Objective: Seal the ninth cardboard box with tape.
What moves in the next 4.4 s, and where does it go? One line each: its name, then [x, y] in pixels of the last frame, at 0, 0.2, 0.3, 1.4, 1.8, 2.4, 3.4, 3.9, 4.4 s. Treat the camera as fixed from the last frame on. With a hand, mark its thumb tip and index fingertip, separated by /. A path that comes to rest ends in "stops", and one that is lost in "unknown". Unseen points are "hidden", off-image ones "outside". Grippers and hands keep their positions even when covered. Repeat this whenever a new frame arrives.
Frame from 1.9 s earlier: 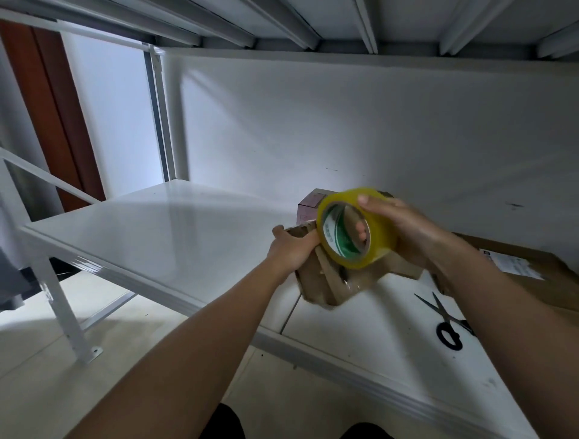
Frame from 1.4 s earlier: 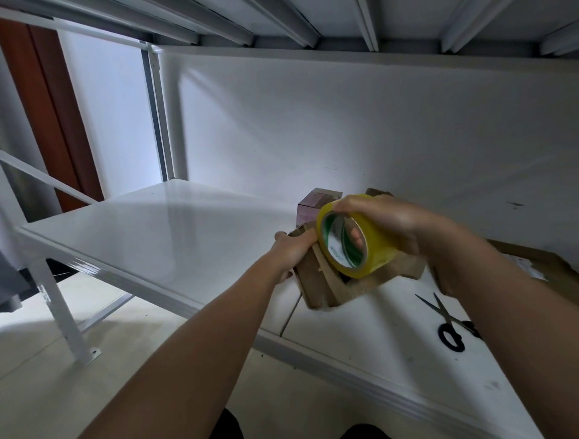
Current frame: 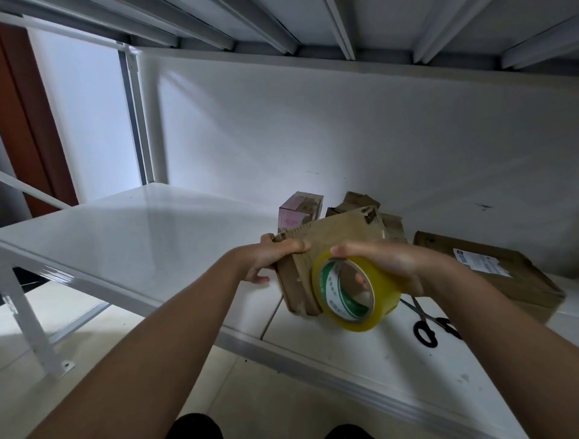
yellow tape roll: [356, 289] [354, 274] [348, 275] [344, 278] [338, 268] [334, 313] stops
brown cardboard box with 122 label: [326, 253] [320, 250] [320, 246] [322, 250] [322, 246] [315, 254] [316, 256] [311, 258] [317, 255]
left hand: [308, 244]/[283, 244] [304, 232]/[276, 237] [291, 232]/[266, 232] [326, 215]/[293, 233] [312, 209]/[293, 228] [279, 217]/[276, 231] [290, 224]/[294, 202] [273, 216]/[261, 209] [311, 236]/[291, 221]
right hand: [327, 249]/[332, 269] [333, 237]/[334, 254] [321, 240]/[327, 252] [314, 241]/[317, 251] [331, 236]/[319, 253] [298, 279]/[316, 282] [299, 283]/[317, 291] [296, 284]/[317, 285] [297, 284]/[315, 285]

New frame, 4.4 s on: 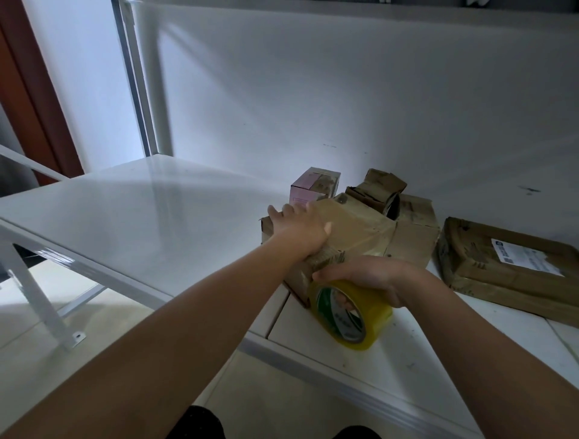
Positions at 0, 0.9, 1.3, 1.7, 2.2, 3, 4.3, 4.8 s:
yellow tape roll: [350, 312] [349, 312] [358, 251] [308, 188] [337, 218] [333, 300] [304, 224] [384, 285]
brown cardboard box with 122 label: [333, 243] [326, 243] [301, 253] [318, 258] [313, 256] [333, 228] [309, 275] [312, 261]
left hand: [326, 220]/[303, 202] [296, 210]/[269, 229] [287, 212]/[277, 246] [286, 207]/[273, 190] [315, 245]/[260, 176] [293, 244]/[281, 202] [280, 227]/[281, 241] [287, 209]/[264, 227]
right hand: [309, 278]/[330, 277] [309, 274]/[330, 274] [357, 233]/[344, 233] [292, 151]/[293, 170] [294, 173]/[315, 189] [302, 260]/[315, 269] [304, 177]/[300, 203] [336, 234]/[341, 247]

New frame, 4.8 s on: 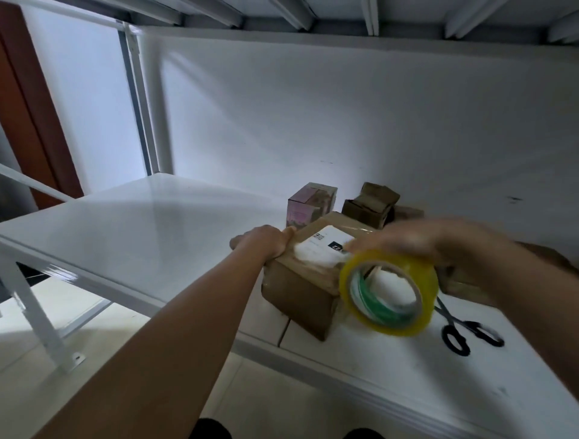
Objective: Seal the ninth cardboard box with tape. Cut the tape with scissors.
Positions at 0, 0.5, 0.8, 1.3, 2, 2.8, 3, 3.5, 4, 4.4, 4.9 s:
yellow tape roll: [388, 291] [394, 328] [378, 306] [390, 297] [393, 297] [395, 297] [388, 297] [396, 286] [390, 283] stops
brown cardboard box with 122 label: [317, 272] [308, 269] [291, 279] [303, 279] [300, 279] stops
black-handled scissors: [458, 326] [458, 326] [458, 326] [458, 326] [458, 326] [452, 279] [433, 308] [405, 322] [378, 309] [375, 309] [382, 318]
left hand: [292, 223]/[270, 241] [255, 248]/[257, 249] [250, 245]/[249, 239] [362, 247]/[347, 260] [371, 275]/[352, 259] [371, 275]/[351, 258] [370, 274]/[352, 259] [370, 275]/[353, 260] [345, 246]/[349, 252] [334, 245]/[347, 244] [336, 245]/[348, 246]
right hand: [343, 245]/[345, 257] [343, 289]/[364, 300] [336, 264]/[348, 279] [351, 257]/[367, 275] [460, 318]/[473, 316] [433, 262]/[417, 282] [434, 293]/[393, 315] [393, 319]/[375, 345] [349, 301]/[351, 332] [340, 302]/[351, 324] [338, 297]/[357, 324]

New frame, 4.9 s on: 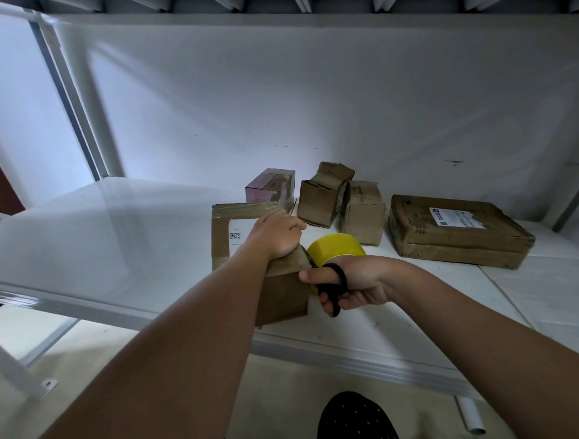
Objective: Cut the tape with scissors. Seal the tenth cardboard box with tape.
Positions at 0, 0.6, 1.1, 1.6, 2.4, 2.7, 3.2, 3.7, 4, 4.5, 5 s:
yellow tape roll: [337, 251] [339, 251] [343, 252] [344, 252] [342, 255] [342, 264] [342, 265] [343, 264] [342, 264] [348, 265] [354, 270]
brown cardboard box with 122 label: [261, 264] [261, 264] [261, 262] [260, 263] [258, 260] [259, 262] [259, 261] [260, 258] [260, 258] [256, 264] [205, 259]
black-handled scissors: [329, 283] [328, 285] [326, 285] [326, 284] [326, 288] [340, 310] [433, 292] [419, 289] [403, 278] [407, 289] [407, 289]
left hand: [294, 225]/[306, 225] [326, 238]/[312, 240] [337, 240]/[298, 236] [339, 243]/[295, 227] [336, 241]/[289, 223] [336, 241]/[289, 222] [336, 241]/[293, 230] [336, 240]/[299, 236] [337, 240]/[301, 238] [320, 237]/[292, 214] [344, 234]/[325, 238]
right hand: [296, 273]/[315, 294] [298, 265]/[314, 296] [303, 265]/[307, 293] [299, 261]/[309, 293] [294, 267]/[314, 296] [308, 311]/[331, 327] [435, 306]/[445, 293] [421, 289]/[418, 278] [409, 278]/[401, 266] [338, 239]/[342, 243] [348, 251]/[346, 254]

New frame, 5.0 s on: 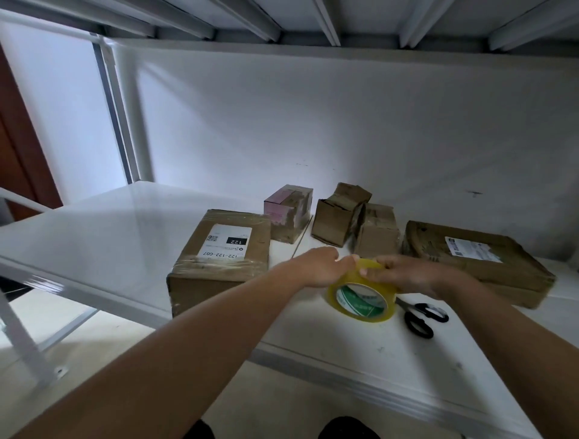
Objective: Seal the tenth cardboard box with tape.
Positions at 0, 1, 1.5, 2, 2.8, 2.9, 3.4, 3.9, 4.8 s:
yellow tape roll: [362, 291] [381, 286] [407, 323] [407, 310] stops
brown cardboard box with 122 label: [220, 262] [220, 262] [227, 270] [226, 269] [222, 225] [227, 223] [237, 219] [237, 217] [226, 220]
flat cardboard box with 5067 label: [477, 262] [477, 262] [477, 262] [477, 262] [477, 262] [477, 262] [478, 260] [490, 225] [306, 280]
left hand: [354, 254]/[337, 257] [349, 258]/[351, 265] [231, 228]/[203, 218] [228, 237]/[209, 246] [224, 215]/[200, 202] [224, 215]/[206, 199] [240, 220]/[197, 195] [251, 224]/[227, 191] [246, 243]/[247, 269]
right hand: [358, 272]/[356, 274] [353, 273]/[373, 283] [352, 288]/[382, 290] [250, 261]/[255, 277] [333, 235]/[336, 250] [373, 229]/[383, 231] [410, 257]/[451, 249] [491, 223]/[500, 232] [342, 310]/[333, 287]

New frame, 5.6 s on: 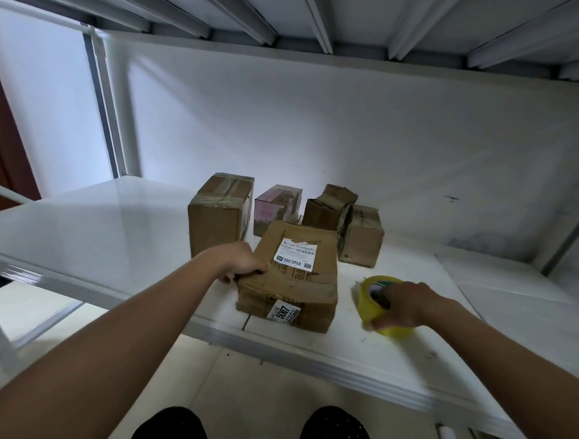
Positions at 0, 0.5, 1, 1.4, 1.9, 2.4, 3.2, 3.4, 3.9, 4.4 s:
yellow tape roll: [385, 305] [371, 261] [340, 248] [315, 267] [305, 265] [303, 266] [290, 264] [302, 268] [373, 307] [368, 319]
flat cardboard box with 5067 label: [291, 275] [290, 284] [290, 284] [290, 284] [290, 284] [288, 286] [292, 290] [293, 289] [295, 279] [290, 276]
left hand: [269, 264]/[256, 267] [334, 225]/[331, 224] [298, 215]/[307, 230] [244, 212]/[246, 231] [233, 266]/[235, 268] [240, 277]/[232, 271] [260, 268]/[247, 258] [260, 263]/[246, 237] [272, 286]/[294, 235] [259, 256]/[270, 212]
right hand: [364, 321]/[377, 306] [369, 268]/[384, 268] [334, 217]/[335, 233] [293, 223]/[315, 249] [280, 221]/[297, 240] [279, 219]/[297, 244] [281, 221]/[288, 251] [288, 217]/[294, 247] [329, 273]/[348, 292] [326, 279]/[341, 291]

